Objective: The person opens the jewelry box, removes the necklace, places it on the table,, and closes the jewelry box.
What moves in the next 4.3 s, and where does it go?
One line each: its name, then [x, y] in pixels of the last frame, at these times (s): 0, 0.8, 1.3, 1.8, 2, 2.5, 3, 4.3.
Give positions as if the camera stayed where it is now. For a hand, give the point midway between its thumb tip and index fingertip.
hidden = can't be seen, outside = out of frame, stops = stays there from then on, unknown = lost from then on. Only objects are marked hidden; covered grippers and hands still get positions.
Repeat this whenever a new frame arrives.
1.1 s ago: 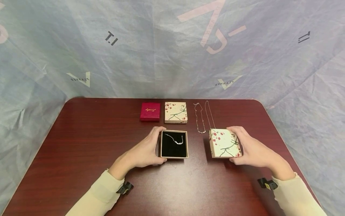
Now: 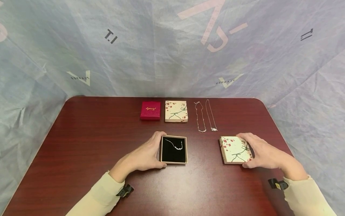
right hand: [240, 151] [239, 152] [239, 152] [236, 148] [231, 145] [208, 142] [187, 144] [183, 147]

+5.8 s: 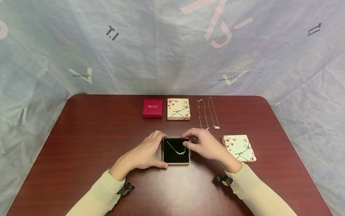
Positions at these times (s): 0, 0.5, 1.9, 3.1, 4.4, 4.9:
black velvet insert pad: [176, 151] [176, 150] [177, 140] stops
silver necklace with beaded pendant: [180, 152] [179, 151] [181, 142] [178, 140] stops
left hand: [168, 152] [168, 152] [168, 140] stops
right hand: [183, 141] [183, 140] [186, 130] [183, 134] [178, 142] [181, 142]

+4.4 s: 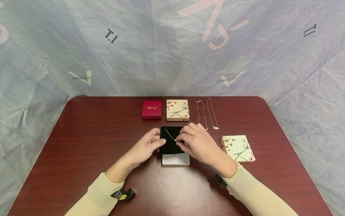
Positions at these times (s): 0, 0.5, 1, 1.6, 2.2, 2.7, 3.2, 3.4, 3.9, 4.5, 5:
silver necklace with beaded pendant: [176, 140] [175, 141] [174, 138] [171, 133] [170, 131] [170, 127] [171, 126] [171, 126] [173, 125] [179, 124] [185, 125]
left hand: [166, 139] [167, 140] [167, 140] [167, 142] [169, 143] [169, 145] [169, 145] [169, 145] [169, 145] [167, 143] [165, 140]
right hand: [178, 142] [180, 143] [178, 138] [173, 130] [170, 126] [170, 123] [173, 123] [174, 123] [176, 123] [180, 122] [185, 120]

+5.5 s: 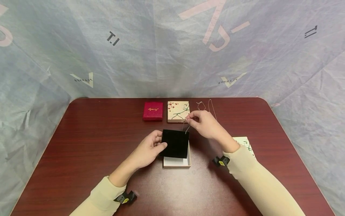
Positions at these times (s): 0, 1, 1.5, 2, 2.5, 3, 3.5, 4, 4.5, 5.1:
silver necklace with beaded pendant: [187, 125] [186, 124] [186, 124] [189, 124] [193, 124] [198, 122] [211, 118] [235, 113] [236, 106] [231, 89]
right hand: [188, 121] [187, 120] [187, 119] [190, 118] [197, 116] [205, 114] [220, 108] [244, 100] [245, 90] [239, 72]

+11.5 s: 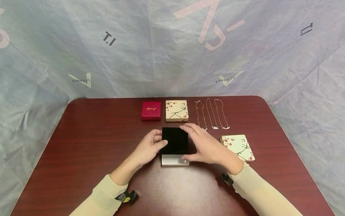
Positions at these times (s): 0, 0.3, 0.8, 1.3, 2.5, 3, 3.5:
black velvet insert pad: [175, 141] [175, 142] [178, 143] [182, 147] [185, 150] [182, 151] [178, 151]
left hand: [167, 139] [167, 139] [165, 138] [165, 141] [165, 152] stops
right hand: [181, 142] [181, 142] [184, 144] [188, 148] [190, 153] [186, 153] [183, 154]

